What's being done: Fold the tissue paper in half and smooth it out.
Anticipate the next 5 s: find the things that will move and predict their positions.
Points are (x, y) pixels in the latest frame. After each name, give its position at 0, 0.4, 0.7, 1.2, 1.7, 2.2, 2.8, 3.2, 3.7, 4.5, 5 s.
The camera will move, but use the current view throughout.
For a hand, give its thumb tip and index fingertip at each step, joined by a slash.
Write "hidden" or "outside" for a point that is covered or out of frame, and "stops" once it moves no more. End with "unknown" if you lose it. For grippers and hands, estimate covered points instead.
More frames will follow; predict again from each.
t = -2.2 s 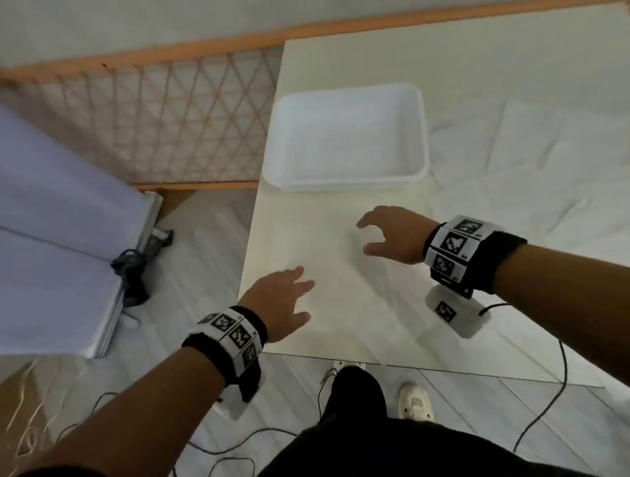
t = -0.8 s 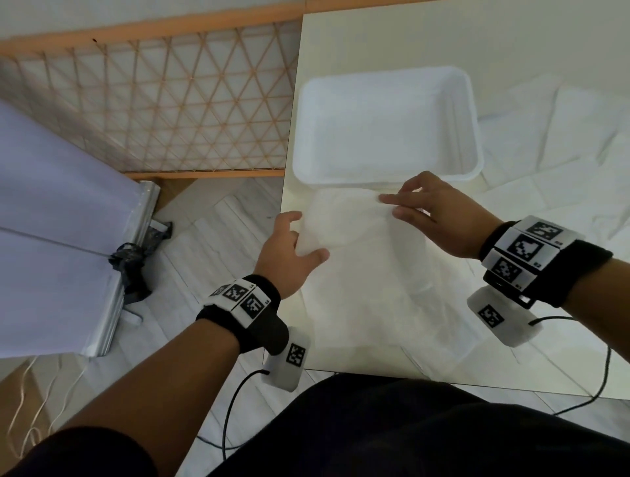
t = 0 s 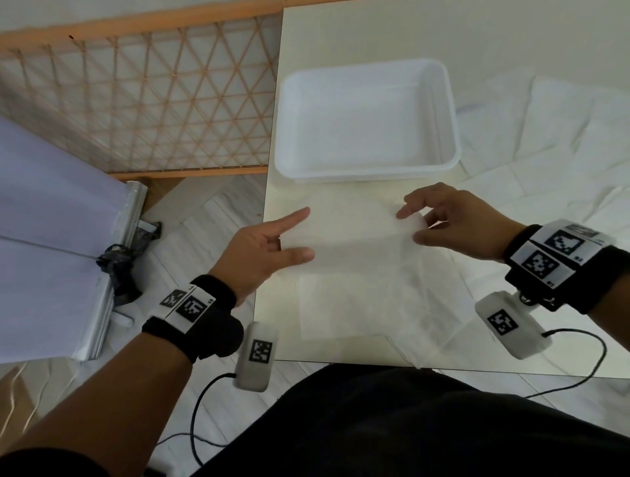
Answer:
white tissue sheet: (350, 234) (345, 248) (347, 248) (352, 250) (352, 250) (352, 250) (352, 250) (352, 250) (370, 259) (449, 231) (449, 231)
white tissue sheet: (356, 297) (356, 297) (356, 297) (356, 297) (356, 297) (356, 297) (356, 297) (356, 297) (363, 300) (372, 279) (345, 273)
left hand: (319, 255)/(312, 210) (305, 234)/(305, 225) (299, 224)/(295, 218) (307, 247)/(299, 225) (353, 290)/(342, 243) (321, 300)/(307, 247) (341, 302)/(332, 246) (318, 225)/(324, 203) (328, 224)/(326, 224) (331, 222)/(329, 220) (325, 238)/(317, 214)
right hand: (410, 239)/(397, 217) (402, 228)/(399, 227) (407, 222)/(414, 229) (398, 236)/(400, 215) (364, 290)/(362, 241) (381, 290)/(382, 234) (373, 295)/(368, 238) (370, 257)/(363, 227) (394, 241)/(393, 239) (468, 224)/(472, 195) (351, 223)/(348, 214)

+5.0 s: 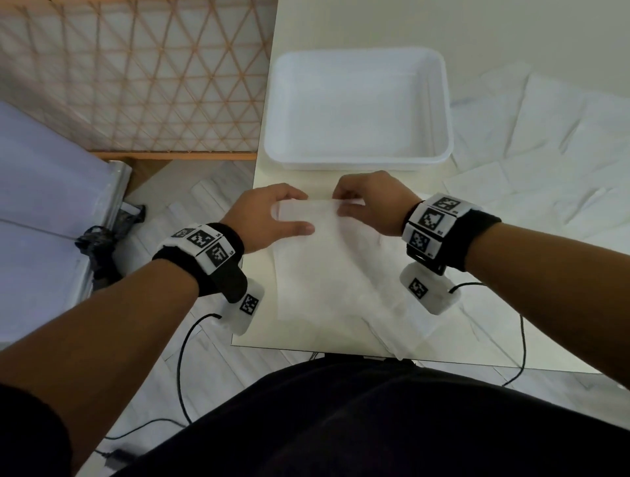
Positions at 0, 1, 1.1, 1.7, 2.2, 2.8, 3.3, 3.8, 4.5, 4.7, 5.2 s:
white tissue sheet: (330, 261) (321, 178) (323, 182) (325, 231) (340, 257) (339, 271) (339, 271) (339, 271) (338, 265) (375, 256) (440, 223)
white tissue sheet: hidden (303, 301) (303, 301) (303, 301) (303, 301) (303, 301) (303, 301) (303, 301) (325, 228) (322, 276) (356, 260)
left hand: (312, 226)/(305, 202) (301, 217)/(289, 183) (305, 213)/(300, 184) (321, 217)/(306, 198) (309, 225)/(301, 223) (306, 249)/(297, 223) (336, 287)/(333, 239) (311, 270)/(304, 235) (311, 217)/(308, 210) (307, 212)/(312, 212) (316, 217)/(309, 226)
right hand: (340, 211)/(336, 202) (333, 137)/(335, 140) (337, 150)/(339, 152) (342, 230)/(338, 213) (374, 247)/(380, 242) (372, 259)/(392, 221) (359, 291)/(359, 242) (358, 293)/(361, 239) (352, 246)/(351, 241) (392, 224)/(388, 225) (461, 203)/(457, 202)

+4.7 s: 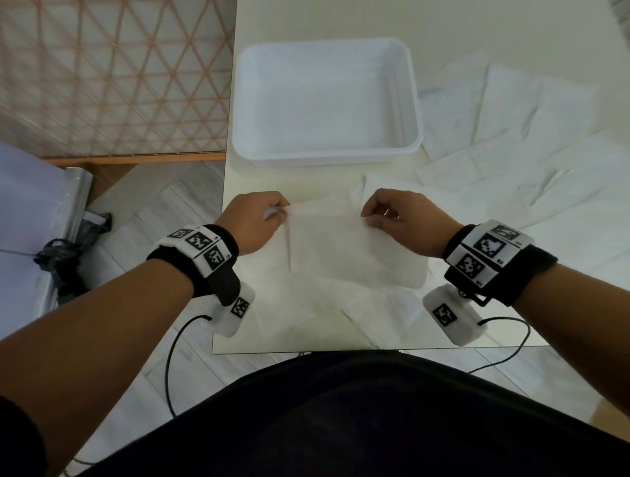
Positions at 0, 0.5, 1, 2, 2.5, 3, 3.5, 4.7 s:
white tissue sheet: (354, 250) (417, 212) (403, 220) stops
white tissue sheet: (300, 275) (323, 259) (317, 247) (322, 242) (328, 263) (326, 239) (320, 263) (313, 269)
left hand: (283, 209)/(288, 209) (292, 214)/(287, 224) (300, 205)/(299, 213) (271, 230)/(260, 206) (293, 243)/(290, 222) (285, 228)/(279, 223) (275, 245)/(266, 235) (306, 288)/(297, 237)
right hand: (370, 217)/(365, 218) (435, 192)/(431, 191) (388, 191)/(393, 172) (370, 223)/(384, 193) (372, 249)/(367, 227) (374, 229)/(376, 229) (362, 246)/(378, 244) (331, 288)/(331, 246)

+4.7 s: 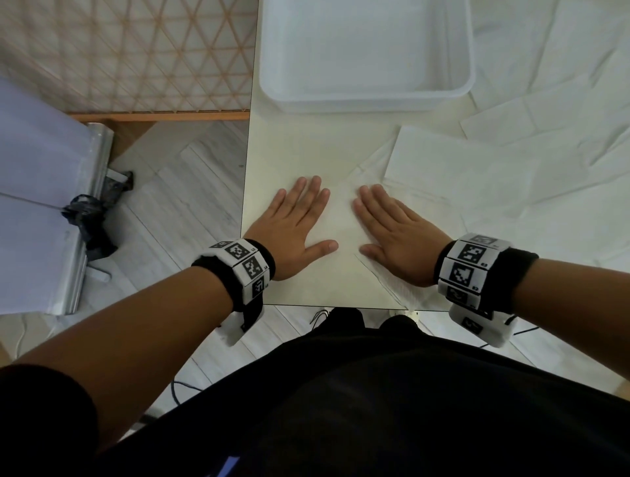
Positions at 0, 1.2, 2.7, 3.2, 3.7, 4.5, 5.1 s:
white tissue sheet: (341, 224) (329, 221) (468, 170) (427, 156) stops
white tissue sheet: (384, 231) (384, 231) (384, 231) (380, 235) (339, 230) (316, 221) (330, 209)
left hand: (333, 242)/(325, 190) (320, 204)/(316, 198) (374, 203)/(347, 186) (357, 203)/(340, 190) (290, 214)/(277, 203) (295, 202)/(292, 179) (288, 215)/(287, 225)
right hand: (360, 243)/(360, 201) (344, 215)/(345, 164) (445, 148)/(462, 145) (415, 186)/(410, 163) (390, 182)/(382, 151) (319, 197)/(327, 147) (358, 184)/(367, 142)

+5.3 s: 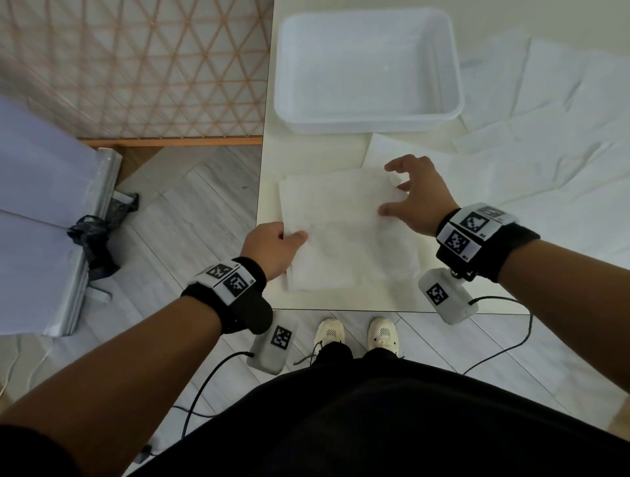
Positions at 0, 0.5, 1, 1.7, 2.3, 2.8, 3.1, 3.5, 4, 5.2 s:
white tissue sheet: (346, 228) (350, 226) (354, 208) (353, 239) (350, 252) (350, 252) (350, 252) (350, 252) (354, 249) (426, 174)
white tissue sheet: hidden hidden hidden (340, 197) (340, 197) (340, 197) (340, 197) (340, 197) (345, 207) (356, 245)
left hand: (310, 227)/(295, 246) (308, 230)/(281, 240) (306, 226)/(283, 213) (267, 213)/(273, 203) (333, 255)/(342, 220) (342, 268)/(332, 220) (324, 275)/(308, 222) (316, 213)/(314, 203) (324, 196)/(328, 178) (332, 195)/(331, 204)
right hand: (376, 208)/(387, 168) (385, 178)/(397, 168) (396, 151)/(401, 153) (404, 248)/(412, 245) (388, 229)/(381, 224) (367, 271)/(369, 221) (374, 275)/(378, 219) (357, 240)/(362, 215) (364, 231)/(367, 227) (435, 158)/(436, 155)

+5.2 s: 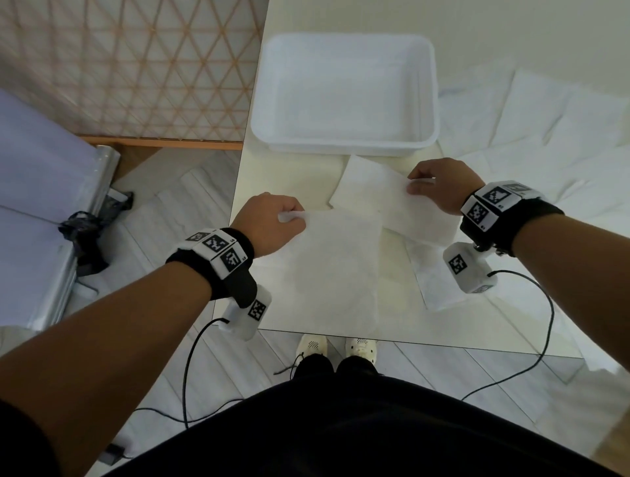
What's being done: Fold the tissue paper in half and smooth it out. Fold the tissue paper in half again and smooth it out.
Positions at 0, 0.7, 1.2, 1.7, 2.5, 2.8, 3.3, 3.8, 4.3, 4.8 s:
white tissue sheet: (317, 270) (324, 264) (315, 284) (311, 282) (311, 282) (311, 282) (377, 252) (419, 202) (412, 207) (410, 208)
left hand: (299, 217)/(299, 225) (311, 208)/(320, 206) (298, 305)/(299, 288) (325, 289)/(323, 247) (289, 304)/(279, 238) (317, 273)/(321, 229) (352, 223)/(357, 223) (407, 169)/(406, 172) (408, 185)/(412, 156) (394, 191)/(389, 185)
right hand: (408, 186)/(410, 182) (334, 228)/(327, 192) (345, 297)/(335, 283) (324, 290)/(331, 247) (327, 290)/(346, 241) (333, 269)/(341, 246) (383, 247)/(398, 243) (487, 222)/(485, 200) (478, 194)/(470, 169) (473, 187)/(469, 187)

